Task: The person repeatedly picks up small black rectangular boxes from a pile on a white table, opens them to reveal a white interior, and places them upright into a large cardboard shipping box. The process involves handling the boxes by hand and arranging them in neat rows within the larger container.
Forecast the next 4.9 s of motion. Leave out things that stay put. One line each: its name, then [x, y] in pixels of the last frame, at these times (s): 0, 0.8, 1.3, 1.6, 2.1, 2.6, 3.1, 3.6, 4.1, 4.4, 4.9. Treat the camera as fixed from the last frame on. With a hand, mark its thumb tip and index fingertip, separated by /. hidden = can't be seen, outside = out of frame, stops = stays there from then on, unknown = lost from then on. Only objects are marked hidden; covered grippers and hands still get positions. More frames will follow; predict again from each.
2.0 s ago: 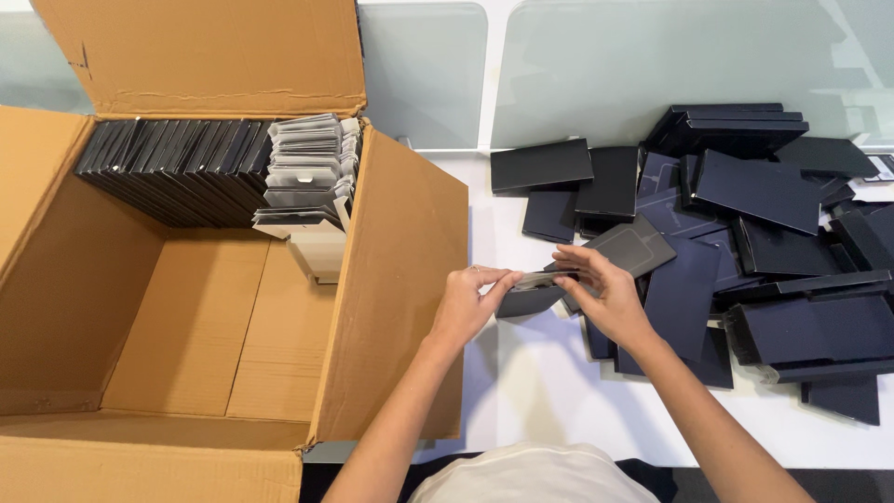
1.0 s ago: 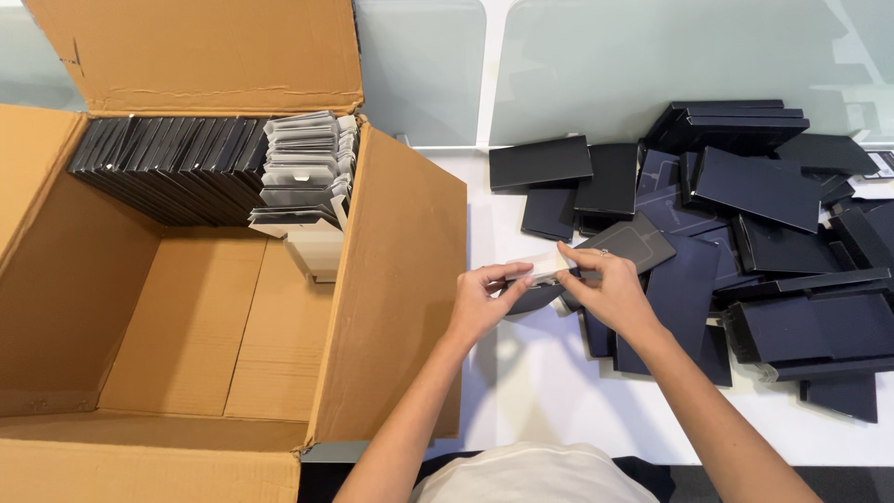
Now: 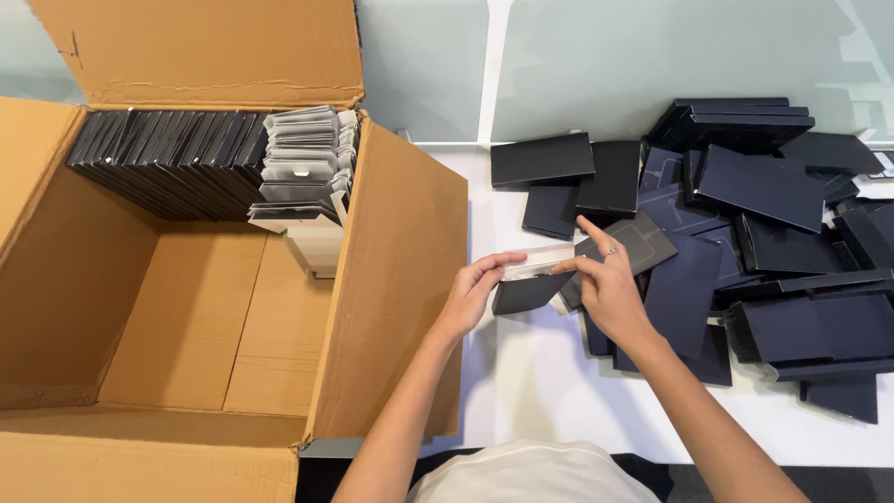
plain black slim box: [532, 282] [530, 284] [531, 284] [530, 285] [529, 286] [533, 283] [532, 284] [531, 285] [528, 285] [529, 287] [453, 194]
left hand: [501, 268]/[523, 261] [502, 268]/[524, 259] [502, 267]/[523, 259] [502, 266]/[523, 257] [512, 272]/[525, 260] [512, 272]/[524, 258] [523, 268]/[511, 267] [523, 272]/[523, 260] [521, 287]/[520, 267] [520, 283]/[520, 263] [340, 171]/[328, 147]
right hand: [588, 278]/[557, 270] [590, 283]/[554, 281] [587, 279]/[553, 275] [582, 278]/[544, 270] [574, 290]/[544, 280] [585, 258]/[583, 236] [572, 267]/[568, 252] [569, 267]/[565, 254] [567, 279]/[564, 264] [560, 283]/[568, 268] [509, 176]/[528, 151]

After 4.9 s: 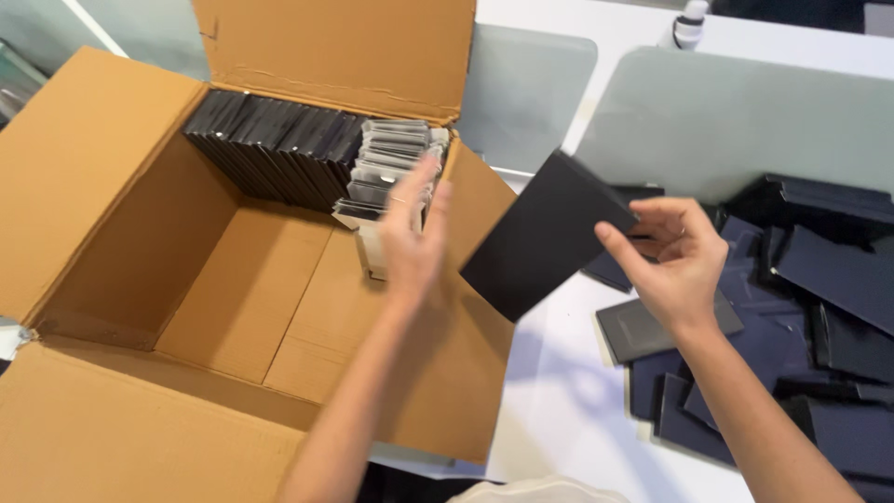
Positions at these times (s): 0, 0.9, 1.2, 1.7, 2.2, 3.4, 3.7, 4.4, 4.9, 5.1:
plain black slim box: [545, 235] [433, 114] [403, 99] [361, 77] [326, 72] [316, 81] [324, 123] [322, 138] [339, 156] [340, 157]
left hand: [441, 191]/[433, 165] [324, 165]/[324, 142] [320, 161]/[318, 144] [316, 163]/[324, 150] [322, 169]/[330, 147] [322, 173]/[283, 121] [329, 188]/[289, 121] [339, 208]/[353, 222] [331, 188]/[367, 208] [324, 180]/[367, 202]
right hand: [607, 228]/[633, 209] [484, 89]/[495, 66] [449, 74]/[459, 53] [385, 35]/[398, 18] [322, 2]/outside [303, 120]/[279, 75] [317, 146]/[300, 124] [338, 136]/[328, 115] [341, 134]/[337, 114] [342, 134]/[339, 117]

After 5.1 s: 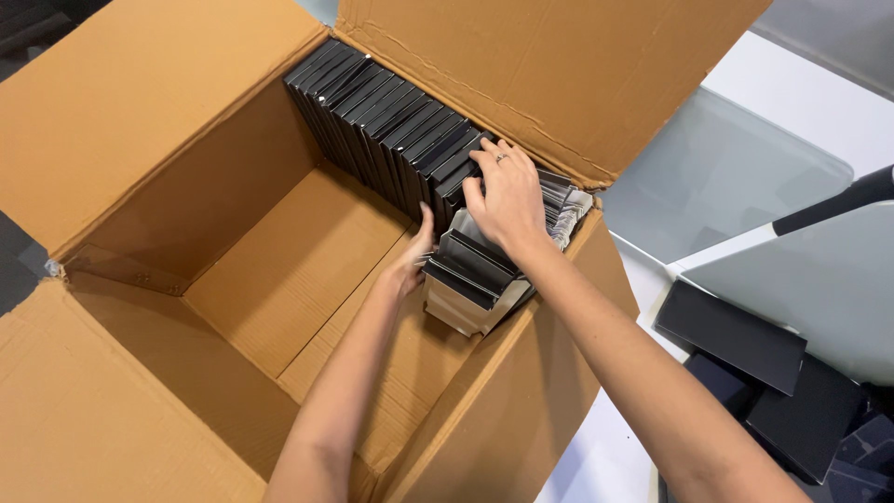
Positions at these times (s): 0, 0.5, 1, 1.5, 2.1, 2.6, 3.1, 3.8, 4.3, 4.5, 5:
plain black slim box: [454, 189] [455, 187] [455, 182] [472, 167] [478, 163] [482, 163] [482, 162] [477, 164] [470, 172] stops
left hand: [424, 202]/[457, 231] [438, 208]/[455, 242] [437, 202]/[454, 231] [460, 182]/[449, 176] [475, 170]/[471, 166] [481, 174]/[472, 177] [484, 175]/[492, 162] [479, 186]/[500, 157] [470, 181]/[481, 142] [473, 186]/[459, 130] [360, 165]/[342, 170]
right hand: [474, 178]/[477, 154] [470, 179]/[473, 158] [461, 185]/[482, 159] [492, 195]/[490, 165] [496, 200]/[508, 166] [496, 200]/[507, 168] [496, 201]/[506, 169] [498, 199]/[510, 165] [498, 197]/[514, 162] stops

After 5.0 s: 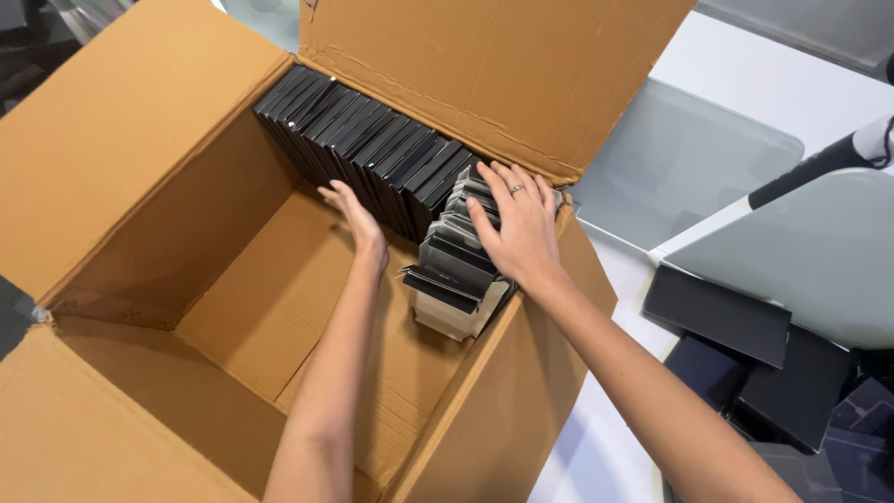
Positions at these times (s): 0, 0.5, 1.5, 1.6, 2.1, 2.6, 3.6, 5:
left hand: [335, 184]/[320, 189] [355, 173]/[330, 173] [371, 228]/[316, 191] [366, 222]/[314, 184] [372, 223]/[314, 173] [344, 232]/[343, 242] [471, 301]/[407, 259] outside
right hand: [472, 202]/[484, 165] [468, 200]/[479, 160] [469, 199]/[477, 158] [468, 197]/[478, 158] [471, 196]/[481, 156] [542, 180]/[548, 156] [625, 486]/[646, 457] outside

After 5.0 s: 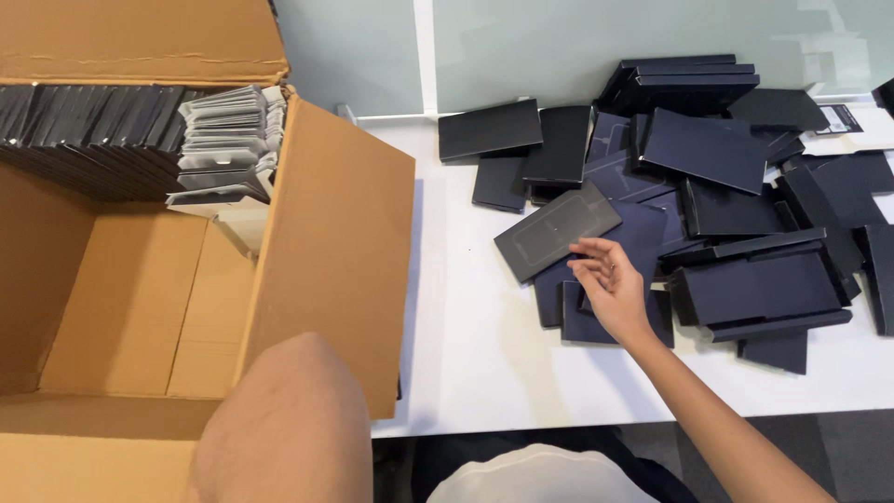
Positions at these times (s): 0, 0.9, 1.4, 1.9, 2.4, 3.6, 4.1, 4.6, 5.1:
black slim box with phone outline: [557, 231] [548, 236] [544, 238] [496, 290] [480, 289] [464, 293] [464, 290] [470, 287] [474, 286]
left hand: [493, 334]/[467, 292] [507, 252]/[494, 245] [494, 251]/[499, 253] [491, 305]/[472, 272] [479, 301]/[465, 284] [467, 312]/[455, 280] [461, 304]/[454, 277] [465, 298]/[464, 265] [450, 290]/[461, 257]
right hand: [578, 267]/[583, 244] [630, 231]/[636, 211] [621, 223]/[618, 218] [554, 265]/[546, 273] [518, 274]/[510, 251] [500, 303]/[457, 280] [479, 304]/[469, 278] [491, 294]/[473, 275] [489, 288]/[473, 269]

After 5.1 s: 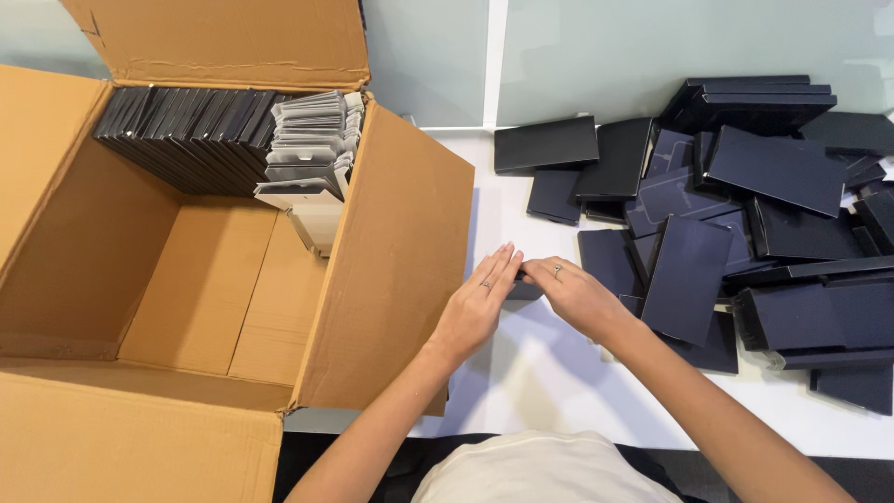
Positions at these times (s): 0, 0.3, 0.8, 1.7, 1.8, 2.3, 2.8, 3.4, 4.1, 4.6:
left hand: [504, 287]/[517, 253] [518, 285]/[516, 259] [521, 283]/[522, 260] [518, 258]/[518, 250] [517, 262]/[521, 257] [511, 266]/[530, 260] [497, 270]/[526, 252] [477, 258]/[512, 255] [486, 273]/[513, 255] [496, 276]/[513, 245]
right hand: [542, 288]/[527, 268] [545, 287]/[528, 270] [537, 283]/[537, 253] [575, 269]/[559, 270] [572, 268]/[553, 270] [575, 282]/[539, 270] [575, 270]/[539, 266] [559, 262]/[532, 278] [561, 279]/[519, 266] [567, 273]/[531, 265]

